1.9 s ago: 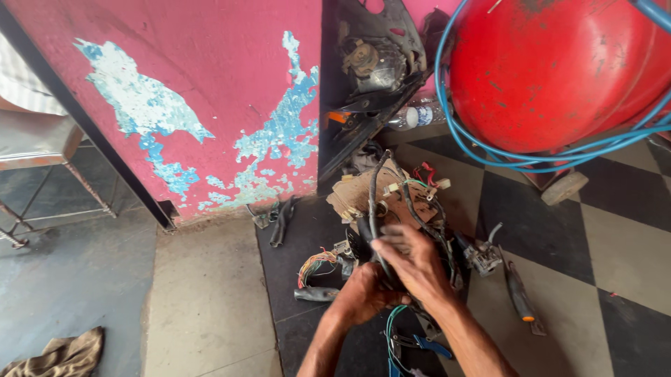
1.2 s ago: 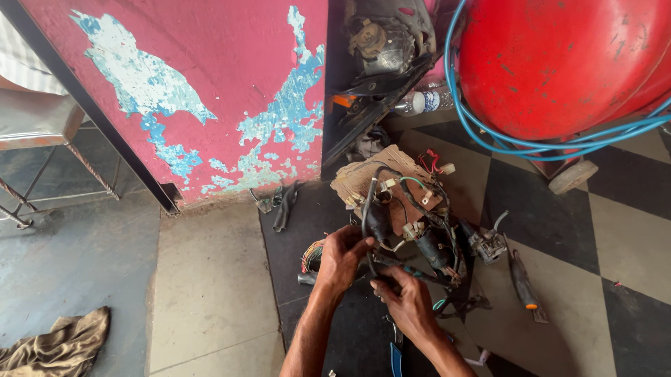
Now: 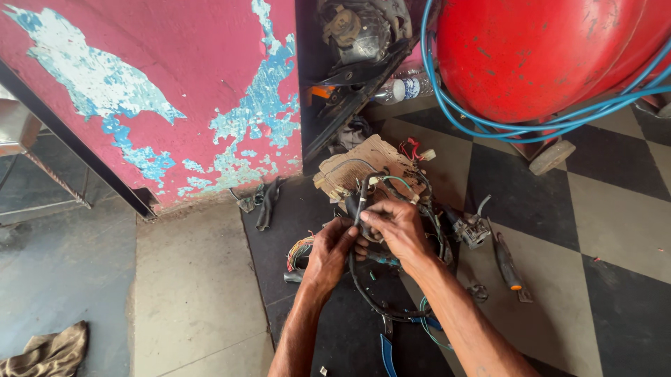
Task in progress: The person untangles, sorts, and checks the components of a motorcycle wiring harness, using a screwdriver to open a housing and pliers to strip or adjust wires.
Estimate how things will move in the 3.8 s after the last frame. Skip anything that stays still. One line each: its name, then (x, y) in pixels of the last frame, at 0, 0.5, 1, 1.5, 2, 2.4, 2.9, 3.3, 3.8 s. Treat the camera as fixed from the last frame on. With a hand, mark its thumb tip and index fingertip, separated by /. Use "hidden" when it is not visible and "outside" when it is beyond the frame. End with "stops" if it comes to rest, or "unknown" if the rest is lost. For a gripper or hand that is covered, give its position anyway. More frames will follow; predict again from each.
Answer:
left hand: (356, 228)/(361, 232) (360, 227)/(361, 230) (361, 227)/(359, 226) (368, 233)/(359, 232) (366, 229)/(369, 223) (368, 230)/(367, 225) (359, 224)/(365, 218) (360, 223)/(365, 223) (361, 224)/(359, 220)
right hand: (362, 217)/(363, 216) (381, 214)/(384, 217) (366, 209)/(368, 215) (366, 224)/(360, 224) (373, 211)/(365, 221) (363, 218)/(364, 213) (374, 219)/(363, 225) (376, 213)/(367, 213) (376, 210)/(369, 214)

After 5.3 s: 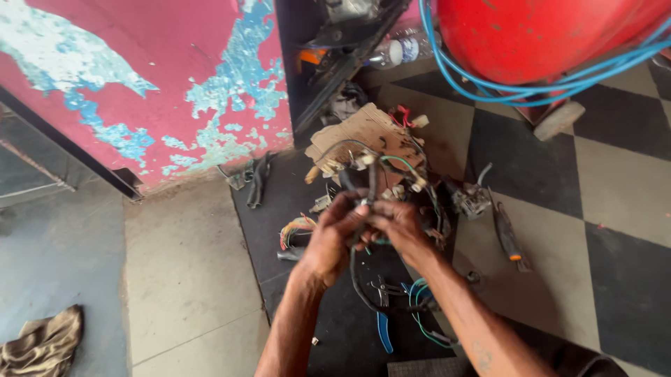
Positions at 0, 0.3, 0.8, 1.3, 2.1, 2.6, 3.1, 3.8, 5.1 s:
left hand: (362, 205)/(371, 192) (350, 202)/(367, 207) (353, 207)/(367, 201) (366, 206)/(380, 202) (375, 206)/(389, 199) (343, 208)/(350, 212) (337, 210)/(346, 218) (361, 212)/(352, 216) (351, 224)/(364, 232)
right hand: (370, 213)/(363, 215) (391, 197)/(385, 199) (376, 227)/(367, 222) (383, 229)/(369, 232) (385, 256)/(372, 259) (349, 270)/(350, 271) (370, 188)/(361, 187) (366, 201)/(365, 204) (367, 210)/(367, 216)

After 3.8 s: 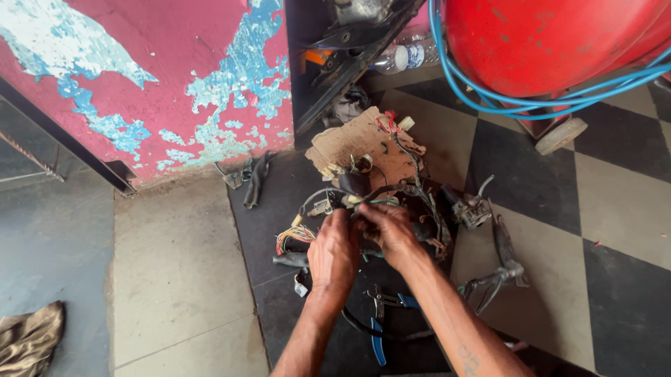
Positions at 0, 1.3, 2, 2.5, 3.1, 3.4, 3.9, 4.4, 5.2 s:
black motorcycle wiring harness: (372, 205) (369, 215) (368, 214) (378, 214) (376, 217) (374, 219) (371, 219) (372, 220) (368, 216)
left hand: (357, 220)/(347, 224) (346, 232)/(359, 241) (362, 230)/(362, 228) (364, 222)/(367, 216) (366, 225)/(363, 221) (360, 224)/(356, 225) (363, 222)/(362, 223) (361, 227)/(358, 228) (362, 219)/(368, 219)
right hand: (362, 209)/(361, 212) (363, 218)/(362, 224) (373, 222)/(367, 220) (381, 233)/(373, 224) (373, 241)/(366, 230) (371, 240)/(364, 232) (377, 240)/(369, 227) (384, 238)/(373, 228) (380, 228)/(371, 225)

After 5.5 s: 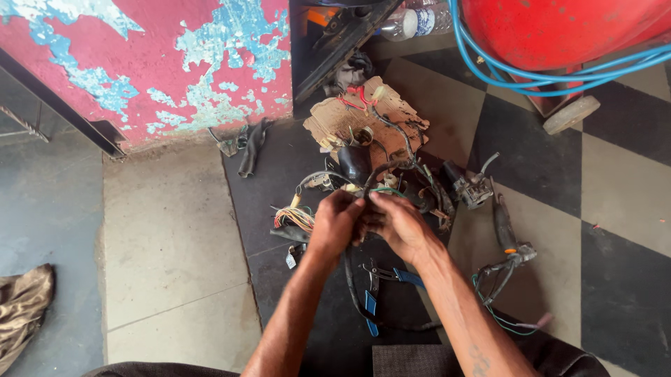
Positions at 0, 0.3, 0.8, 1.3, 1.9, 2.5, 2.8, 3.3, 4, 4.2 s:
black motorcycle wiring harness: (371, 193) (368, 192) (368, 192) (364, 192) (368, 192) (361, 188) (359, 186) (353, 188) stops
left hand: (359, 197)/(362, 203) (351, 197)/(364, 206) (349, 209)/(357, 213) (355, 216)/(350, 214) (347, 205)/(360, 197) (346, 201)/(360, 200) (338, 196)/(350, 200) (329, 190)/(321, 194) (342, 196)/(339, 197) (332, 192)/(328, 191)
right hand: (372, 196)/(362, 202) (368, 193)/(367, 197) (372, 198)/(367, 206) (359, 209)/(356, 214) (358, 204)/(351, 207) (359, 215)/(361, 223) (329, 241)/(329, 242) (335, 250)/(334, 250) (340, 204)/(337, 198) (342, 198)/(339, 198)

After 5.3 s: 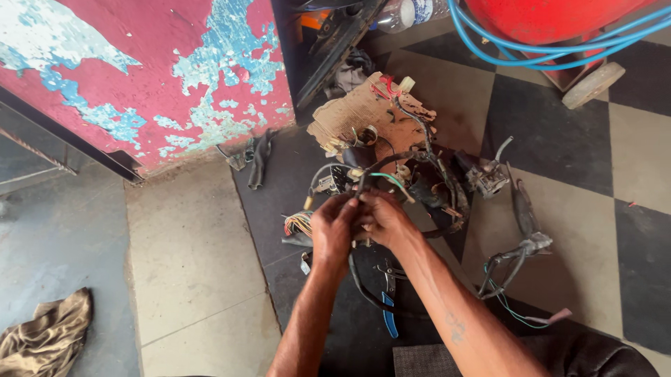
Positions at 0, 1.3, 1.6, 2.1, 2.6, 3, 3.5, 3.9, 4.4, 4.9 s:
black motorcycle wiring harness: (367, 186) (364, 184) (362, 186) (370, 185) (374, 185) (378, 184) (384, 182) (388, 187) stops
left hand: (353, 200)/(358, 194) (343, 193)/(346, 195) (358, 203)/(366, 204) (361, 206)/(345, 205) (358, 207)/(357, 207) (370, 208)/(360, 208) (372, 206)/(376, 213) (372, 209)/(381, 220) (373, 208)/(379, 220) (367, 206)/(373, 219)
right hand: (361, 191)/(356, 193) (351, 216)/(350, 211) (379, 203)/(372, 202) (399, 217)/(401, 221) (388, 221)/(380, 210) (381, 195)/(378, 199) (391, 182)/(383, 186) (394, 185)/(375, 184) (391, 189)/(384, 195) (387, 191)/(380, 192)

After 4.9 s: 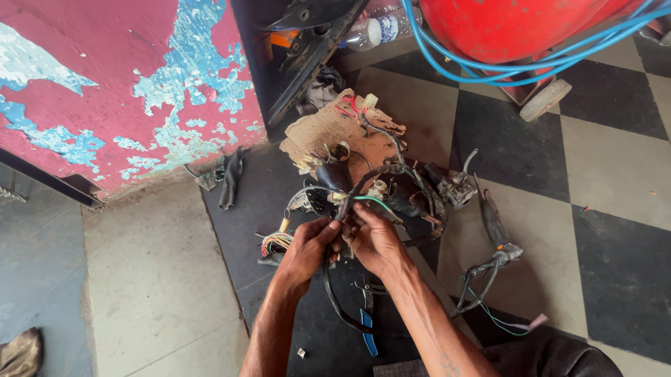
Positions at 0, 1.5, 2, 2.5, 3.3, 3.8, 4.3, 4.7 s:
black motorcycle wiring harness: (354, 203) (367, 208) (367, 204) (371, 199) (353, 201) (336, 196) (337, 201) (352, 198)
left hand: (338, 222)/(345, 235) (372, 232)/(373, 233) (360, 203)/(368, 207) (365, 201)/(369, 211) (348, 219)/(340, 207) (312, 216)/(305, 214) (324, 221)/(319, 221) (339, 211)/(350, 216)
right hand: (358, 205)/(352, 206) (373, 222)/(369, 222) (387, 223)/(375, 223) (387, 220)/(373, 220) (348, 249)/(343, 237) (387, 251)/(383, 247) (384, 254)/(381, 247) (350, 295)/(350, 305)

